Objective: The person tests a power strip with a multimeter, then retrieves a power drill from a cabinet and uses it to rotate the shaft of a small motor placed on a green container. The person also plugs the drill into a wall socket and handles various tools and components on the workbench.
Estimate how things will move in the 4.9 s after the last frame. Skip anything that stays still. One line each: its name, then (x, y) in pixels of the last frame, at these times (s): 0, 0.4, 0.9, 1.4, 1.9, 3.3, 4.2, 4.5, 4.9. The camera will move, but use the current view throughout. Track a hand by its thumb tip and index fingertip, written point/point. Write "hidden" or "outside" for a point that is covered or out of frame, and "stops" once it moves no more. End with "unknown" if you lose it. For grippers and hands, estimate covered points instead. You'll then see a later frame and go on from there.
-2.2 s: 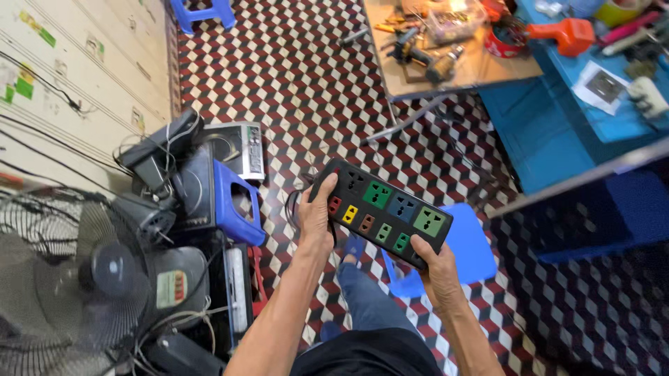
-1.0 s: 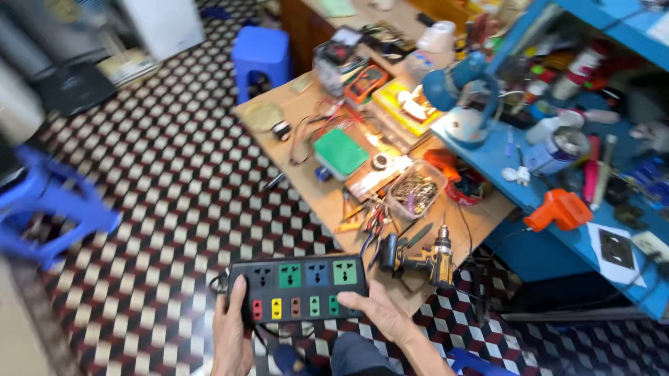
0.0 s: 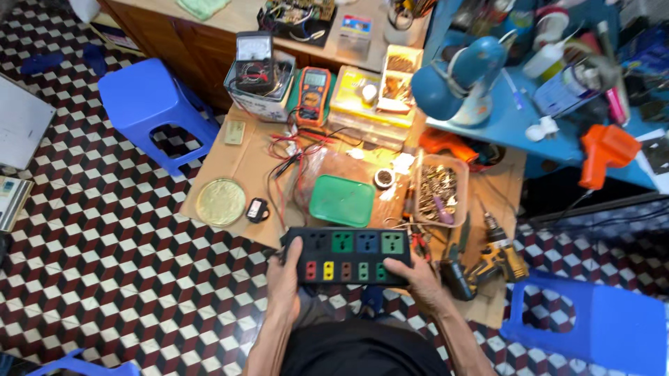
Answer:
black power strip with colored sockets: (347, 256) (344, 222) (338, 226) (372, 181) (325, 192) (371, 240) outside outside outside
left hand: (297, 241)/(304, 239) (300, 197)/(305, 200) (289, 195)/(302, 201) (296, 167)/(316, 178) (248, 126)/(274, 136) (385, 153)/(386, 150) outside outside outside
right hand: (390, 261)/(384, 252) (383, 233)/(382, 230) (368, 239)/(373, 232) (356, 235)/(348, 216) (408, 276)/(416, 264) (414, 233)/(383, 215) outside outside outside

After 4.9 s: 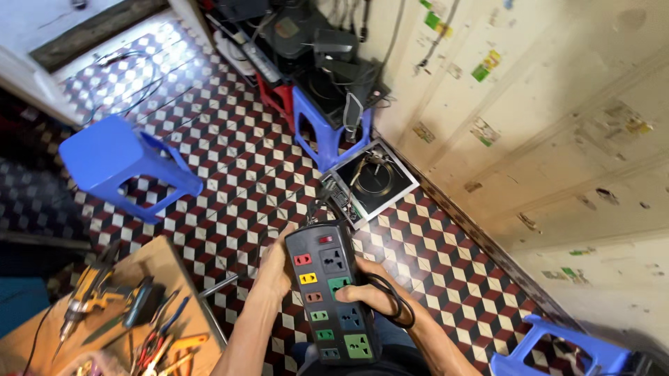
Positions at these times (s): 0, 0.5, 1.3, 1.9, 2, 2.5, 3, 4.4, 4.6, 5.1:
black power strip with colored sockets: (331, 295) (380, 269) outside outside outside outside outside hidden hidden hidden
small metal motor with wires: (374, 159) (374, 159) (374, 159) (374, 159) (374, 159) (374, 159) (374, 159) (374, 159) (374, 159) (351, 176)
left hand: (289, 228)/(302, 228) (326, 167)/(333, 181) outside outside outside outside outside (348, 298)/(350, 296) (328, 276)/(335, 275) (314, 247)/(328, 247)
right hand: (345, 294)/(335, 263) (395, 273)/(399, 253) outside outside outside outside outside (372, 229)/(379, 212) (352, 207)/(363, 190) (342, 186)/(356, 161)

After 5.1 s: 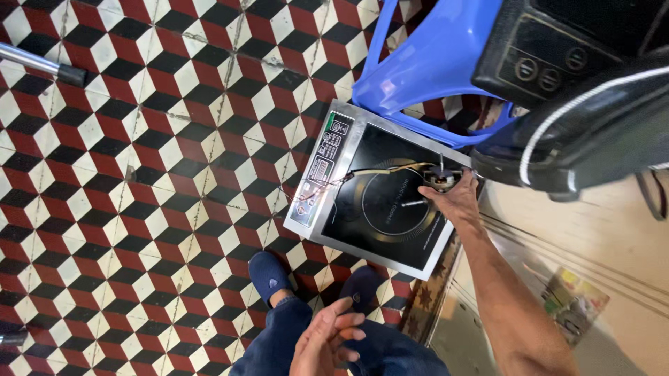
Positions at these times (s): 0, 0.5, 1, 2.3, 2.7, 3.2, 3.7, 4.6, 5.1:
small metal motor with wires: (441, 179) (410, 208) outside hidden hidden outside outside outside outside
left hand: (326, 307)/(345, 303) (333, 344)/(350, 347) outside unknown
right hand: (420, 191)/(470, 166) (389, 232)/(414, 198) outside unknown

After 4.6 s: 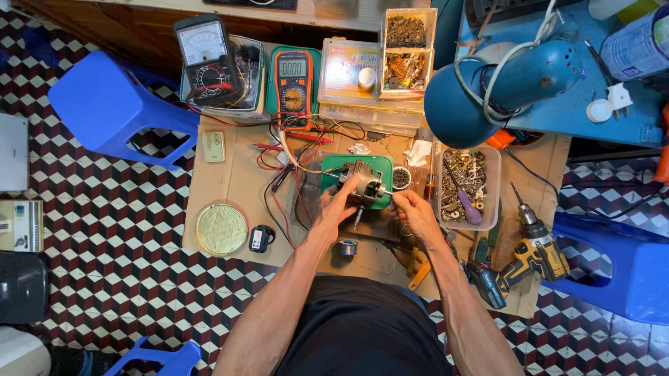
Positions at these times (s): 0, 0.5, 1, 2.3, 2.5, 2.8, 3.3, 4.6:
small metal motor with wires: (361, 184) (361, 185) (361, 185) (360, 182) (360, 182) (359, 182) (357, 183) (342, 193)
left hand: (355, 182)/(341, 185) (353, 181)/(347, 183) (356, 180)/(349, 183) (353, 177)/(348, 182) (353, 178)/(345, 184) (352, 179)/(343, 184) (349, 179)/(339, 182) (339, 192)/(324, 186)
right hand: (399, 196)/(391, 202) (400, 190)/(401, 211) (399, 197)/(390, 209) (397, 191)/(392, 209) (397, 191)/(392, 209) (398, 188)/(395, 210) (403, 187)/(387, 203) (418, 220)/(413, 224)

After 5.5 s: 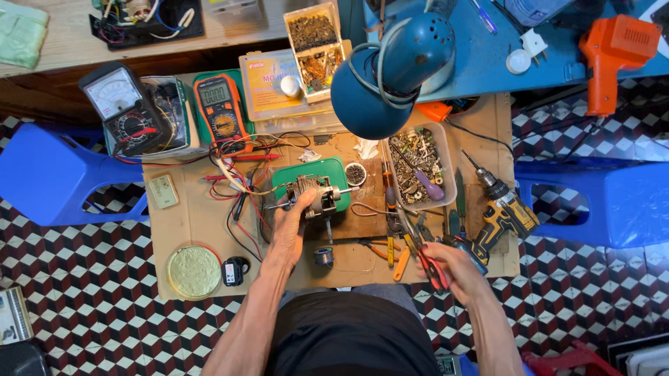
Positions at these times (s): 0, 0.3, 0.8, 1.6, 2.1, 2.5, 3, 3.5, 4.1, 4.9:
small metal motor with wires: (313, 196) (319, 191) (318, 191) (323, 189) (329, 192) (329, 192) (329, 193) (330, 194) (331, 193) (313, 187)
red-handled pliers: (424, 258) (404, 214) (394, 193) (419, 180) (432, 178) stops
left hand: (311, 195)/(307, 185) (317, 191)/(311, 179) (317, 187)/(314, 177) (313, 185)/(317, 180) (316, 183)/(330, 186) (315, 185)/(327, 186) (314, 183)/(329, 185) (317, 186)/(327, 189) (322, 188)/(325, 181) (304, 182)/(306, 177)
right hand: (428, 250)/(419, 248) (396, 231)/(397, 223) (392, 206)/(393, 201) (413, 192)/(430, 177) (369, 202)/(372, 199) (377, 191)/(382, 217) (369, 206)/(372, 200) (373, 204)/(377, 211) (375, 194)/(390, 216) (355, 194)/(356, 211)

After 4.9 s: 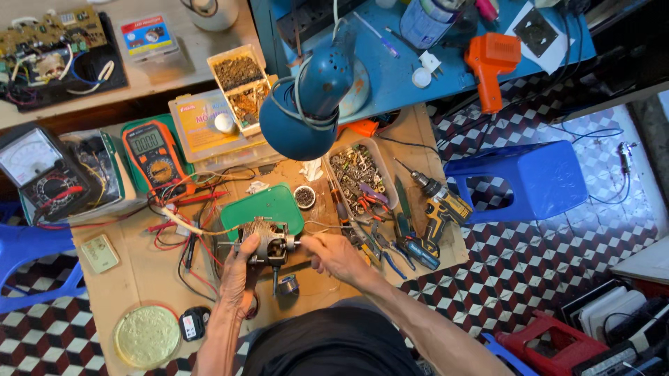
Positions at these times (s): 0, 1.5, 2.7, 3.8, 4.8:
small metal motor with wires: (263, 243) (279, 220) (229, 238) (317, 257) outside
left hand: (253, 241)/(256, 233) (279, 214)/(280, 208) (279, 252)/(247, 223) (349, 309)/(340, 287) outside
right hand: (306, 242)/(312, 257) (330, 201)/(327, 196) (271, 211)/(268, 214) (340, 240)/(345, 217) outside

